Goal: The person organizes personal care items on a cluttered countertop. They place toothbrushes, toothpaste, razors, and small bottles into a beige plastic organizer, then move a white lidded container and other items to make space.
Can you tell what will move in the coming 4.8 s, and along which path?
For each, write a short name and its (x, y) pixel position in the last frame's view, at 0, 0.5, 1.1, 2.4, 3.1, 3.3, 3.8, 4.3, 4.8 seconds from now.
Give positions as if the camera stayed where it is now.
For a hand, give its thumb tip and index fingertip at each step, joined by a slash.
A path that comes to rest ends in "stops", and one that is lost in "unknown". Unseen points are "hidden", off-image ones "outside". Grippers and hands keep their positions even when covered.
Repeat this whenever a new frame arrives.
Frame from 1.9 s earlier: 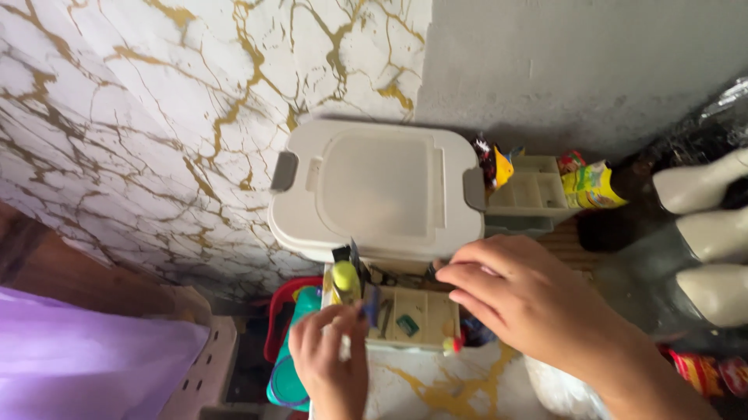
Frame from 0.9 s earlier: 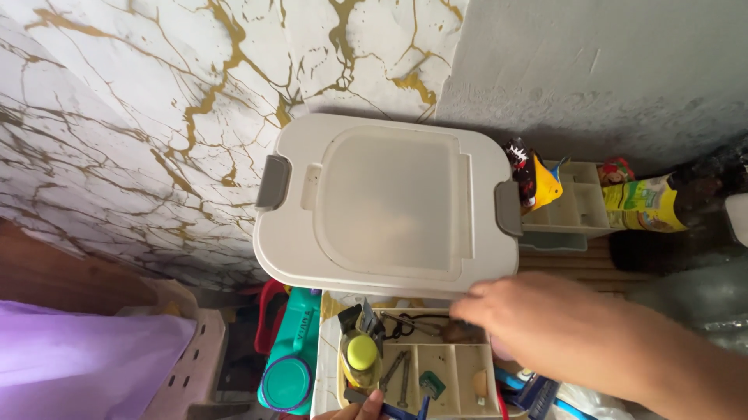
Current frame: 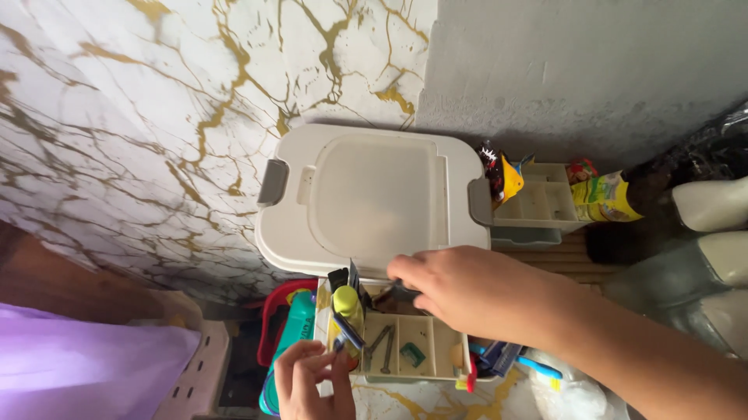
blue disposable razor: (345, 335) (362, 365) stops
copper-handled makeup brush: (401, 294) (427, 289) (431, 293) (425, 322) stops
knotted plastic bag of white grains: (573, 392) (573, 392) (573, 392) (573, 392) outside (576, 403) (595, 150) (560, 164) (575, 155)
left hand: (343, 350)/(330, 355) (366, 361)/(349, 361) (442, 370)/(427, 358) (427, 384)/(431, 360) outside outside/(562, 398) (464, 234)/(488, 189) (459, 281)/(487, 236) (483, 247)/(501, 204)
right hand: (420, 312)/(402, 285) (437, 289)/(411, 269) (448, 291)/(412, 265) outside/(500, 410) outside outside (638, 179)/(691, 133) (588, 176)/(608, 129) (604, 163)/(633, 116)

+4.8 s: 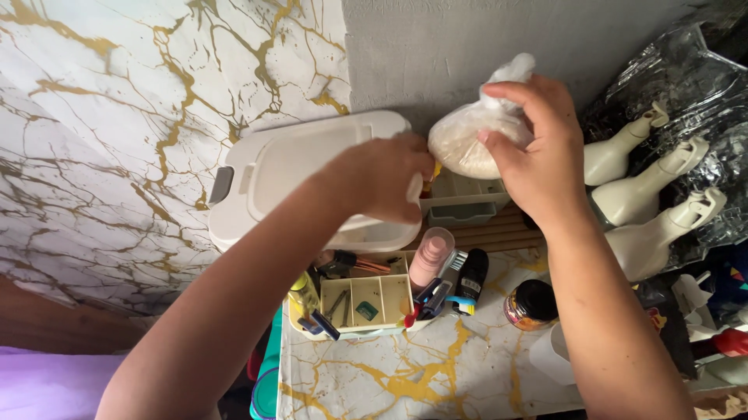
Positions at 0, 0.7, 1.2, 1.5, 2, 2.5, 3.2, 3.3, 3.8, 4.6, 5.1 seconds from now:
blue disposable razor: (319, 324) (319, 324) (319, 324) (319, 324) (319, 324) (319, 324) (319, 324) (319, 324) (319, 324) (220, 399) (243, 329)
white lidded container with grey latches: (313, 181) (312, 170) (313, 190) (319, 190) (315, 188) (326, 197) (318, 191) (323, 192) stops
beige organizer with toiletries: (366, 301) (366, 301) (366, 301) (366, 301) (362, 309) (367, 321) (355, 321) stops
black roll-on bottle: (471, 279) (471, 279) (471, 279) (471, 279) (471, 279) (471, 279) (471, 279) (471, 279) (471, 279) (473, 248) (317, 319)
left hand: (410, 219)/(423, 183) (412, 219)/(429, 169) (412, 245)/(416, 197) (374, 208)/(360, 181) (287, 291)/(290, 268) (295, 323)/(303, 294) (236, 247)/(218, 239) (242, 254)/(221, 246) (225, 272)/(209, 260) (253, 362)/(237, 355) (293, 308)/(264, 292)
right hand: (482, 136)/(489, 97) (442, 158)/(433, 136) (424, 187)/(420, 180) (408, 194)/(414, 179) (406, 197)/(410, 182) (407, 208)/(416, 175) (400, 198)/(405, 167) (405, 197)/(409, 167) (457, 236)/(469, 226) (455, 266)/(477, 200) (316, 351)/(304, 319)

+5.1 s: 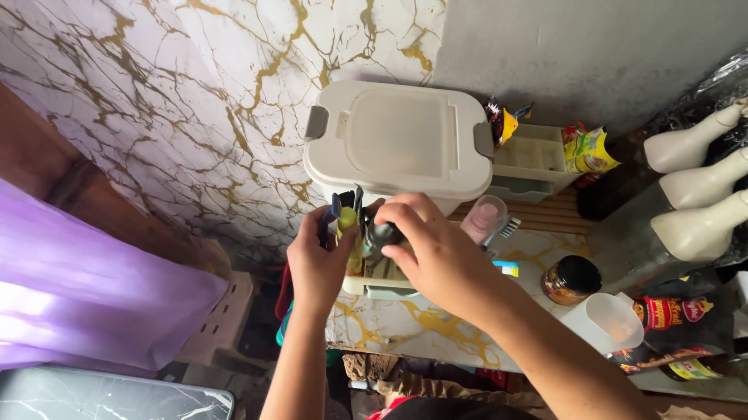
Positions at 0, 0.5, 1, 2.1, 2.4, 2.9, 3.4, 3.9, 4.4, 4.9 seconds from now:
blue disposable razor: (328, 222) (330, 228) (351, 246) (372, 242) (418, 253) (652, 315) (707, 313) (645, 310) (620, 322) (550, 317)
black roll-on bottle: (383, 234) (400, 236) (399, 236) (405, 233) stops
black instant noodle packet: (672, 315) (672, 315) (672, 315) (672, 315) (672, 315) (672, 315) (696, 329) (690, 354) (737, 232) (552, 92)
translucent plastic measuring cup: (604, 324) (604, 324) (604, 324) (604, 324) (604, 324) (604, 324) (640, 333) (575, 321) (571, 330) (558, 322)
left hand: (356, 231)/(332, 213) (358, 236)/(332, 207) (381, 275)/(338, 240) (378, 272)/(337, 249) (373, 273)/(340, 259) (578, 330)/(601, 306) (662, 362)/(656, 299) (597, 347)/(581, 290) (583, 353)/(562, 302) (530, 331)/(520, 302)
right hand: (382, 256)/(382, 221) (400, 250)/(403, 218) (410, 244)/(409, 215) (394, 242)/(410, 197) (480, 274)/(501, 224) outside (734, 368)/outside (736, 352)/outside outside (601, 77)/(584, 73)

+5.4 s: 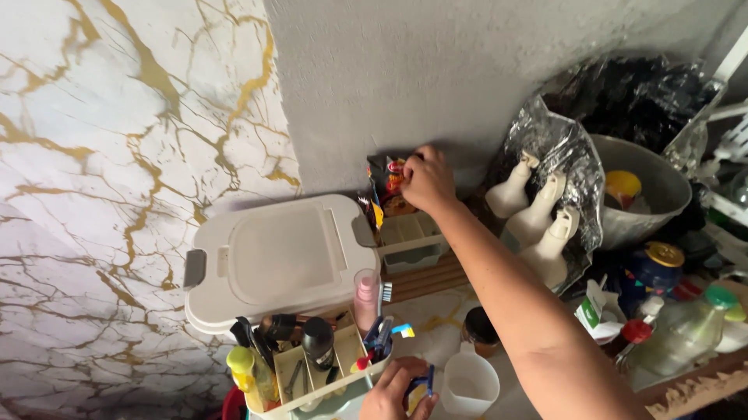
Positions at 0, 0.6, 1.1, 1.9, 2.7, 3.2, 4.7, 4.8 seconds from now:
blue disposable razor: (422, 383) (430, 375) (461, 359) (372, 236) (378, 244) (334, 199) (174, 268) (173, 274)
translucent plastic measuring cup: (469, 384) (469, 384) (472, 382) (439, 241) (413, 236) hidden hidden hidden
left hand: (431, 397)/(422, 370) (438, 389)/(431, 365) (479, 410)/(459, 351) (365, 237)/(382, 238) (367, 247)/(382, 242) (313, 200)/(334, 198) (181, 270)/(178, 282) (182, 275)/(180, 285)
right hand: (409, 180)/(410, 177) (407, 192)/(411, 162) (501, 373)/(486, 321) (428, 267)/(449, 209) (401, 257)/(421, 205) (322, 247)/(333, 200) (358, 255)/(363, 233) (358, 256)/(365, 232)

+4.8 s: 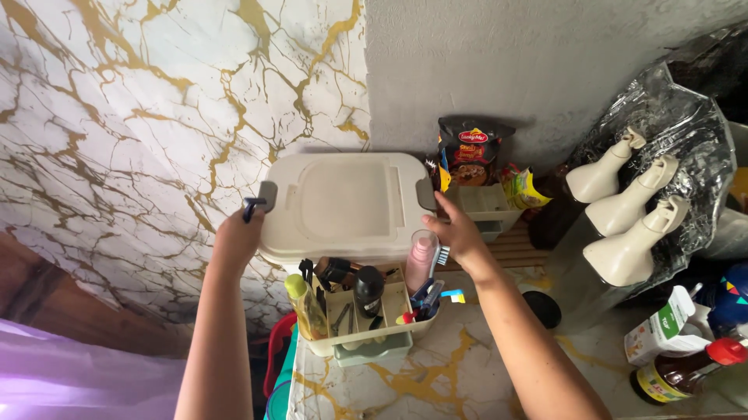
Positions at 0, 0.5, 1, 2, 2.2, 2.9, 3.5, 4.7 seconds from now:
blue disposable razor: (251, 207) (241, 220) (326, 293) (457, 389) (450, 388) (516, 367) (572, 341) (495, 302)
small jar with black lid: (540, 310) (540, 310) (536, 317) (444, 259) (451, 245) (446, 236) stops
dark sauce bottle with red cap: (676, 373) (676, 373) (676, 373) (676, 373) (676, 373) (676, 373) (670, 355) (536, 219)
left hand: (259, 209)/(256, 218) (256, 219)/(258, 221) (359, 290)/(356, 276) (470, 401)/(471, 377) (463, 400)/(464, 375) (523, 382)/(525, 359) (584, 357)/(584, 339) (506, 315)/(495, 290)
right hand: (424, 218)/(433, 195) (421, 219)/(429, 191) (528, 308)/(533, 268) (455, 273)/(437, 235) (456, 266)/(454, 226) (625, 318)/(633, 287) (702, 339)/(721, 315) (509, 252)/(506, 231)

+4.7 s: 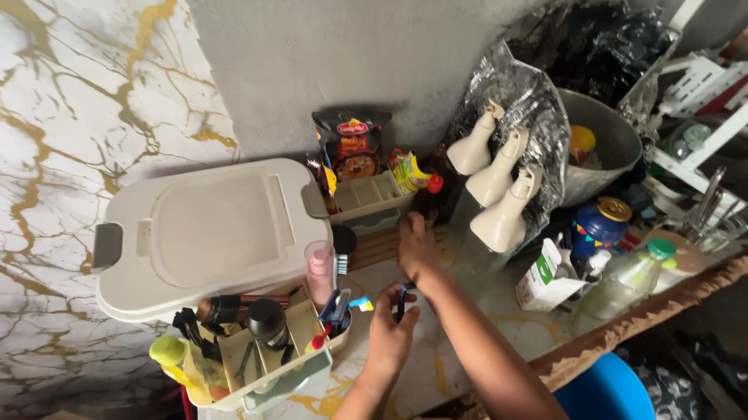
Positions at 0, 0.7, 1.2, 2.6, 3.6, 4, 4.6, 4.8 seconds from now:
blue disposable razor: (402, 297) (409, 306) (412, 302) (415, 297) (322, 397) (282, 388) (431, 370) (442, 369)
open white and green carton: (548, 279) (548, 279) (548, 279) (559, 274) (359, 276) stops
clear dispenser bottle with cream top: (499, 226) (520, 212) (505, 196) (510, 206) stops
clear dispenser bottle with cream top: (490, 184) (490, 182) (479, 164) (483, 174) stops
left hand: (414, 308)/(401, 285) (422, 315)/(417, 300) (425, 310)/(421, 296) (429, 308)/(427, 296) (338, 388)/(334, 374) (295, 376)/(284, 366) (425, 374)/(435, 353) (440, 374)/(448, 353)
right hand: (407, 243)/(400, 223) (483, 245)/(543, 229) (476, 236)/(536, 216) (544, 281)/(580, 272) (370, 313)/(383, 257) (363, 299)/(363, 262) (598, 269)/(632, 248) (585, 279)/(634, 255)

